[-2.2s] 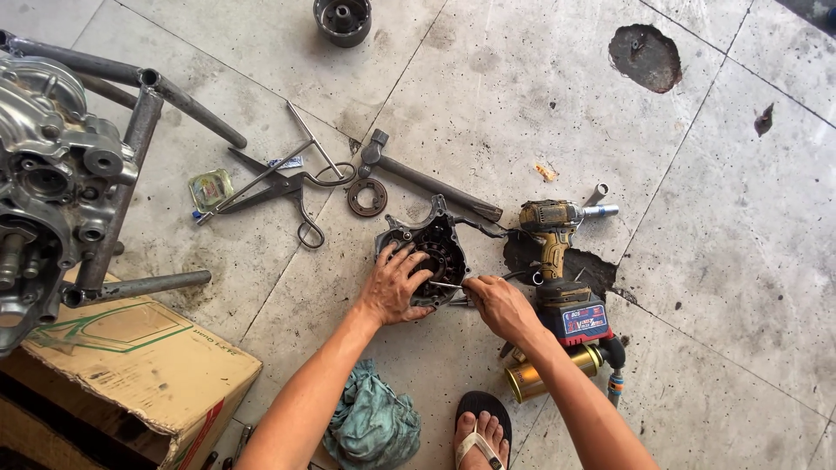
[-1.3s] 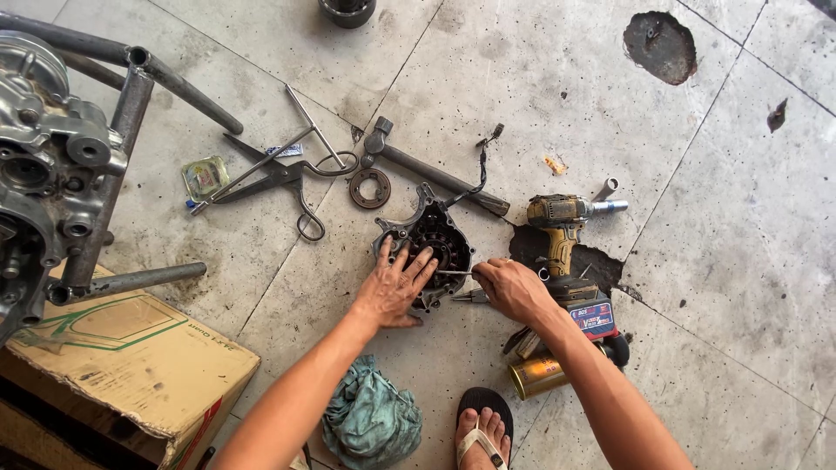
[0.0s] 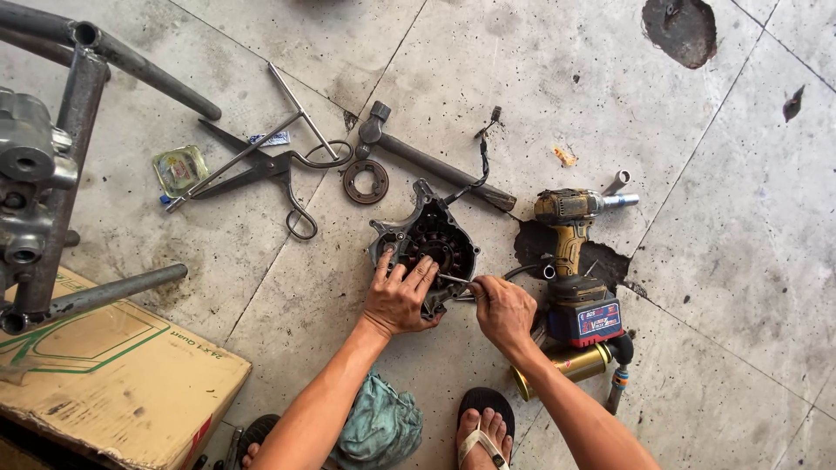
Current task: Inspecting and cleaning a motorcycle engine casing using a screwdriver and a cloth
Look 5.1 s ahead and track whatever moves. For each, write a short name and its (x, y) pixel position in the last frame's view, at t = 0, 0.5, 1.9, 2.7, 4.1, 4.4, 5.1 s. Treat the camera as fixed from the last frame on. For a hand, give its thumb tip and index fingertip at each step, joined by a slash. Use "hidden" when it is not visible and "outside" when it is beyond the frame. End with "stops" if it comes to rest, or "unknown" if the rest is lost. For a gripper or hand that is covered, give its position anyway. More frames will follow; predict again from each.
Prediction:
engine casing with stator coil: (428, 253) (438, 261) (434, 253) (435, 241) (451, 266) (499, 321) (499, 321)
long metal hex key: (456, 279) (456, 285) (472, 253) (474, 259) (555, 291) stops
teal cloth rag: (380, 423) (380, 423) (380, 423) (380, 423) (380, 423) (416, 427) (346, 354)
left hand: (435, 307)/(434, 261) (425, 316)/(432, 268) (429, 310)/(439, 261) (441, 300)/(444, 259) (448, 314)/(450, 264) (431, 319)/(423, 285) (375, 392)/(375, 339)
right hand: (473, 281)/(476, 289) (473, 288)/(475, 296) (487, 253)/(499, 264) (486, 261)/(489, 272) (478, 329)/(487, 309) (448, 420)/(440, 408) (528, 342)/(510, 324)

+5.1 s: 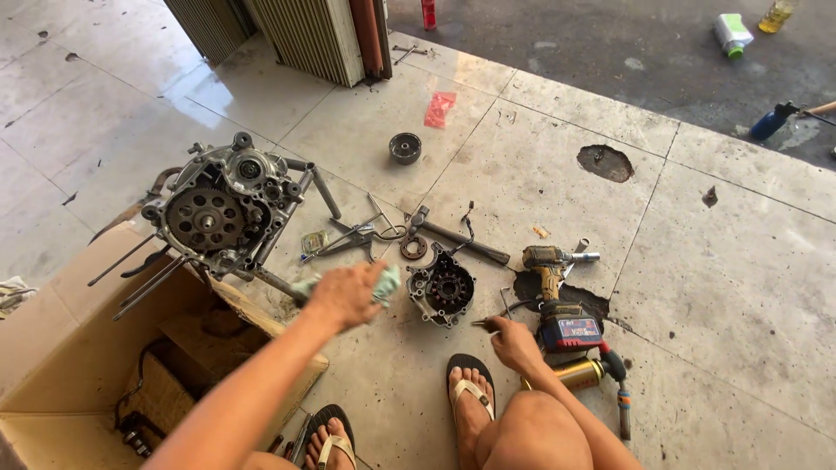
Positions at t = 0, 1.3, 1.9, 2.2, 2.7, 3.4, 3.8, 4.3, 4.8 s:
engine casing with stator coil: (443, 289) (448, 324) (444, 319) (446, 319) (450, 317) (452, 316) (449, 310) (442, 312) (442, 309)
long metal hex key: (506, 303) (460, 276) (459, 279) (464, 280) (466, 283) (480, 265) (473, 266) (454, 271) (455, 278)
teal cloth rag: (366, 286) (346, 255) stops
left hand: (378, 302)/(379, 269) (441, 291)/(437, 277) (442, 287)/(438, 272) (443, 287)/(439, 271) (443, 287)/(436, 270) (445, 285)/(438, 269) (444, 280)/(436, 265) (450, 275)/(448, 269) (451, 273)/(449, 269)
right hand: (496, 336)/(484, 327) (472, 272)/(459, 270) (472, 273)/(457, 271) (479, 270)/(463, 272) (473, 277)/(465, 276) (473, 260)/(474, 253) (456, 261)/(452, 253) (452, 263)/(445, 253) (572, 306)/(582, 304)

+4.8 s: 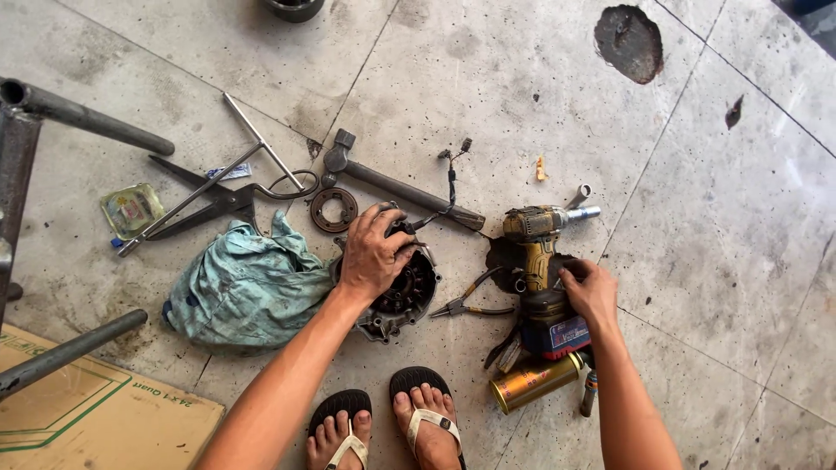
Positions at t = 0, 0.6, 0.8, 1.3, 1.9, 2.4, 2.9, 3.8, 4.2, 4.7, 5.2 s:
long metal hex key: (417, 244) (410, 243) (403, 240) (409, 244) (417, 245) (422, 249) (430, 249) (430, 244) (422, 230) (435, 230) (434, 233)
yellow cordless impact wrench: (539, 268) (543, 275) (566, 286) (599, 289) stops
silver offset ring wrench: (560, 227) (560, 227) (560, 227) (575, 247) (513, 318) (503, 310) (525, 292) (472, 276) (453, 275) (463, 262) (446, 278)
left hand: (413, 245)/(410, 240) (404, 244)/(405, 233) (405, 236)/(412, 219) (410, 248)/(426, 226) (428, 249)/(435, 234) (423, 247)/(430, 235) (425, 248)/(438, 244) (370, 234)/(363, 213) (381, 241)/(373, 228) (432, 236)/(439, 224) (433, 235)/(441, 234)
right hand: (557, 271)/(565, 264) (522, 284)/(560, 261) (547, 291)/(584, 273) (541, 253)/(559, 254) (468, 301)/(465, 315) (450, 293)/(453, 301) (454, 275)/(445, 244) (438, 261)/(426, 238) (443, 242)/(426, 231) (448, 242)/(434, 218) (436, 241)/(429, 225)

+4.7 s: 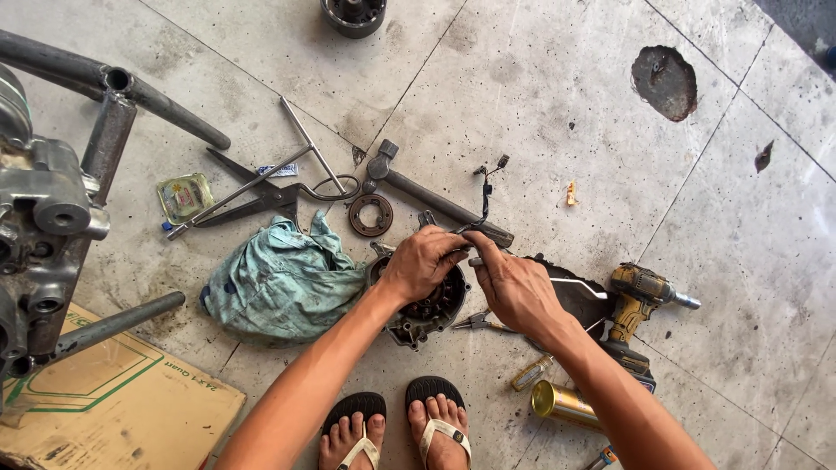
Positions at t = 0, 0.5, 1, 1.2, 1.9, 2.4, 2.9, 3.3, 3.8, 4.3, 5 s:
engine casing with stator coil: (422, 290) (424, 285) (428, 286) (440, 287) (458, 288) (462, 284) (451, 278) (454, 276) (464, 276) (467, 278) (446, 284)
long metal hex key: (466, 248) (465, 251) (460, 253) (467, 252) (488, 253) (493, 255) (477, 243) (485, 239) (499, 240) (504, 242) (480, 250)
silver offset ring wrench: (543, 278) (523, 296) (544, 298) (519, 301) (535, 291) (538, 305) (522, 290) (537, 277) (519, 271) (519, 268) (547, 289)
left hand: (463, 254)/(469, 242) (462, 253)/(470, 252) (418, 276)/(402, 251) (420, 287)/(415, 260) (445, 281)/(436, 265) (441, 275)/(438, 265) (423, 268)/(414, 246) (430, 269)/(419, 246) (441, 272)/(431, 250) (442, 275)/(436, 260) (417, 266)/(415, 244)
right hand: (481, 260)/(468, 236) (469, 259)/(461, 243) (472, 263)/(468, 256) (471, 257)/(470, 252) (514, 253)/(506, 254) (520, 260)/(510, 260) (491, 251)/(482, 242) (502, 245)/(501, 234) (520, 240)/(524, 243) (524, 242)/(525, 247) (490, 256)/(492, 249)

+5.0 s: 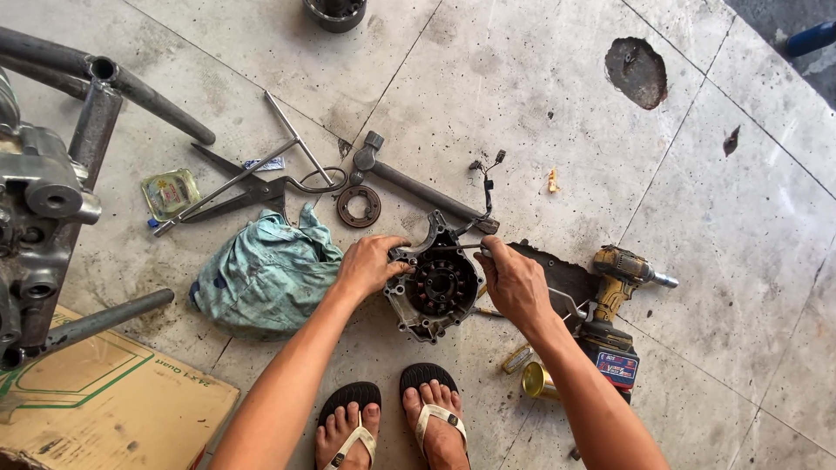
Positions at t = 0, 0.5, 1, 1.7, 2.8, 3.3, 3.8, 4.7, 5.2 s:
long metal hex key: (469, 245) (468, 242) (464, 245) (468, 235) (493, 248) (493, 252) (491, 278) (434, 282) (418, 312)
teal cloth rag: (266, 274) (266, 274) (266, 274) (266, 274) (266, 274) (275, 277) (341, 349) (376, 314) (371, 304)
silver offset ring wrench: (536, 282) (540, 273) (553, 240) (542, 271) (543, 293) (515, 335) stops
left hand: (408, 264)/(406, 242) (406, 265)/(406, 245) (421, 270)/(410, 242) (431, 256)/(413, 238) (392, 257)/(372, 243) (269, 278)/(261, 278) (327, 318)/(340, 309) (358, 270)/(371, 306) (337, 256)/(352, 275)
right hand: (479, 251)/(481, 244) (481, 248)/(483, 239) (480, 246)/(472, 234) (479, 240)/(490, 237) (528, 251)/(522, 250) (529, 265)/(519, 272) (488, 273)/(475, 267) (447, 295)/(438, 288) (426, 320)/(416, 330)

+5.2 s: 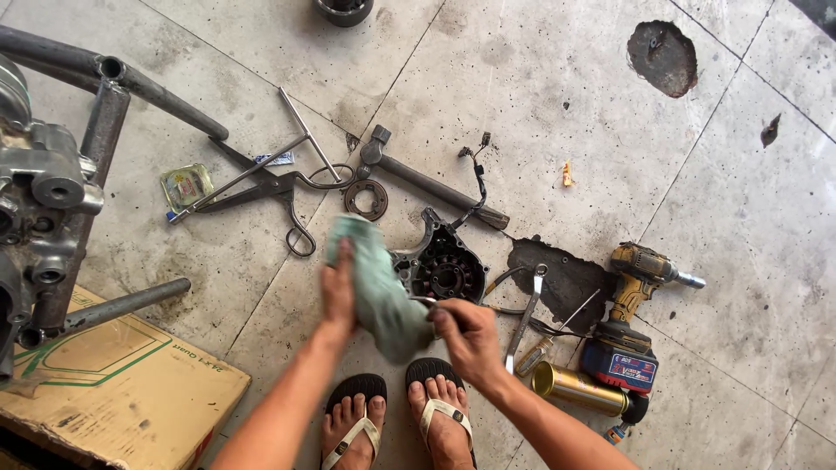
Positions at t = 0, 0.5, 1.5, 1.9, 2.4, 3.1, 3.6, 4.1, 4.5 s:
long metal hex key: (426, 300) (482, 265) (462, 260) (467, 253) (467, 253) (467, 256) (465, 255) (467, 264) (468, 267)
teal cloth rag: (379, 290) (321, 260) stops
left hand: (351, 245)/(365, 264) (396, 266)/(379, 241) (414, 275)/(406, 249) (414, 272)/(407, 245) (449, 286)/(446, 278) (479, 310)/(480, 312) (472, 306)/(470, 304) (470, 300)/(464, 297) (447, 305)/(455, 272)
right hand: (433, 309)/(423, 318) (479, 268)/(473, 254) (461, 263)/(455, 246) (465, 261)/(461, 241) (464, 261)/(461, 243) (466, 263)/(460, 247) (463, 263)/(460, 245) (480, 259)/(483, 244) (471, 274)/(477, 259)

